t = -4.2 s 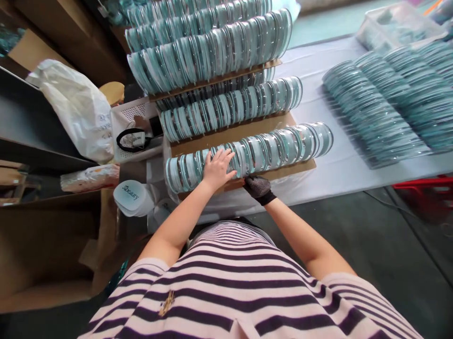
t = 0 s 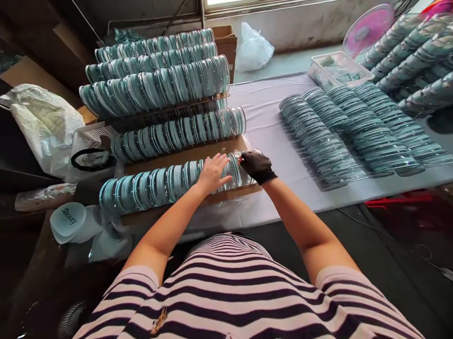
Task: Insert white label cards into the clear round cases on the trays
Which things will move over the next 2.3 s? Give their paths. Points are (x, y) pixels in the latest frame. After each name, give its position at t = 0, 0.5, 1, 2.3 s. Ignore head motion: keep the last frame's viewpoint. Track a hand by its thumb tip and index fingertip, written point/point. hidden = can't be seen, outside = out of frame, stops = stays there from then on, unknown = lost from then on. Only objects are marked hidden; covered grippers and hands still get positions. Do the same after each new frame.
left hand: (229, 177)/(228, 161) (236, 178)/(234, 161) (234, 178)/(234, 161) (250, 177)/(250, 159)
right hand: (239, 163)/(240, 164) (238, 158)/(238, 155) (235, 154)/(233, 157) (249, 154)/(247, 153)

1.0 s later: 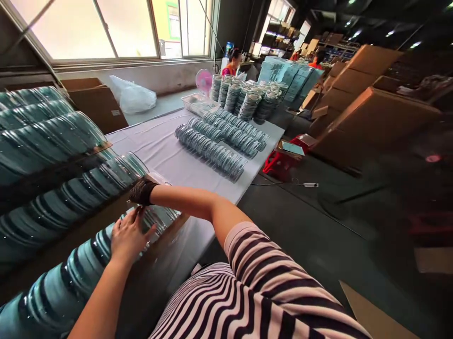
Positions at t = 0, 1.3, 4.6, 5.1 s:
left hand: (150, 225)/(142, 207) (167, 212)/(159, 195) unknown
right hand: (138, 200)/(140, 204) (155, 191)/(156, 190) unknown

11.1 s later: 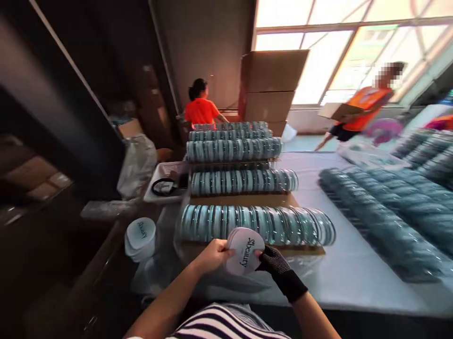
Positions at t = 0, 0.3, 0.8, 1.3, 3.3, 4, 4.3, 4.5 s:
stack of white label cards: (244, 251) (222, 247) (220, 259) (227, 243) (218, 226) (286, 203) (313, 196) (308, 198)
white Sbeauty label card: hidden hidden hidden hidden (228, 222) (362, 252) (345, 252) (327, 235)
left hand: (239, 253)/(238, 255) (216, 251)/(221, 250) (209, 257)/(214, 255) (214, 246)/(222, 243) (218, 228)/(215, 223) (284, 203)/(277, 197) (308, 197)/(306, 193) (304, 200)/(304, 196)
right hand: (255, 250)/(249, 248) (234, 242)/(228, 239) (239, 248)/(227, 249) (256, 228)/(246, 218) (238, 238)/(246, 221) (377, 263)/(379, 270) (361, 259)/(360, 267) (335, 240)/(335, 243)

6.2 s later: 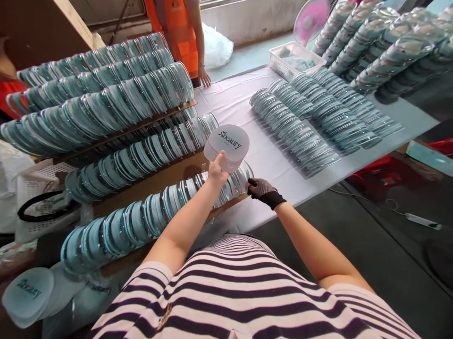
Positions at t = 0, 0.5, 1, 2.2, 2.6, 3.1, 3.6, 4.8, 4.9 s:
stack of white label cards: (226, 147) (227, 151) (212, 149) (212, 153) (213, 155) (210, 154) (204, 163) (194, 161) (195, 161)
white Sbeauty label card: hidden (236, 148) (264, 166) hidden hidden hidden hidden hidden hidden
left hand: (223, 151)/(219, 144) (228, 155)/(223, 149) (210, 154)/(207, 148) (209, 157)/(206, 151) (209, 158)/(206, 152) (208, 159)/(204, 153) (210, 167)/(207, 163) (192, 166)/(188, 159) (192, 165)/(188, 159)
right hand: (246, 186)/(244, 188) (253, 149)/(255, 138) (268, 177)/(269, 174) (237, 192)/(237, 191) (232, 187)/(230, 190) (224, 190)/(225, 193) (222, 167)/(226, 150) (223, 199)/(226, 198) (222, 199)/(224, 198)

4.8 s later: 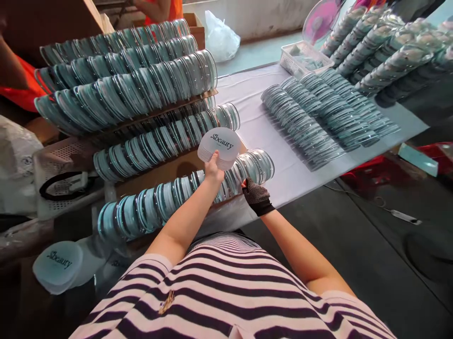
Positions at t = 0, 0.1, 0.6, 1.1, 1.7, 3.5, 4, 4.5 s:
stack of white label cards: (219, 148) (220, 147) (221, 149) (215, 147) (217, 156) (210, 155) (200, 166) (187, 159)
white Sbeauty label card: hidden hidden hidden hidden hidden hidden (211, 163) (233, 205)
left hand: (217, 151)/(212, 146) (217, 151)/(212, 145) (220, 152)/(212, 146) (214, 151)/(211, 146) (223, 160)/(217, 157) (206, 155)/(201, 152) (208, 167)/(204, 165) (183, 159)/(181, 156)
right hand: (243, 184)/(245, 184) (242, 184)/(242, 184) (235, 180)/(238, 184) (232, 175)/(231, 185) (232, 164)/(234, 155) (220, 188)/(220, 194) (216, 173)/(218, 155) (241, 213)/(241, 204)

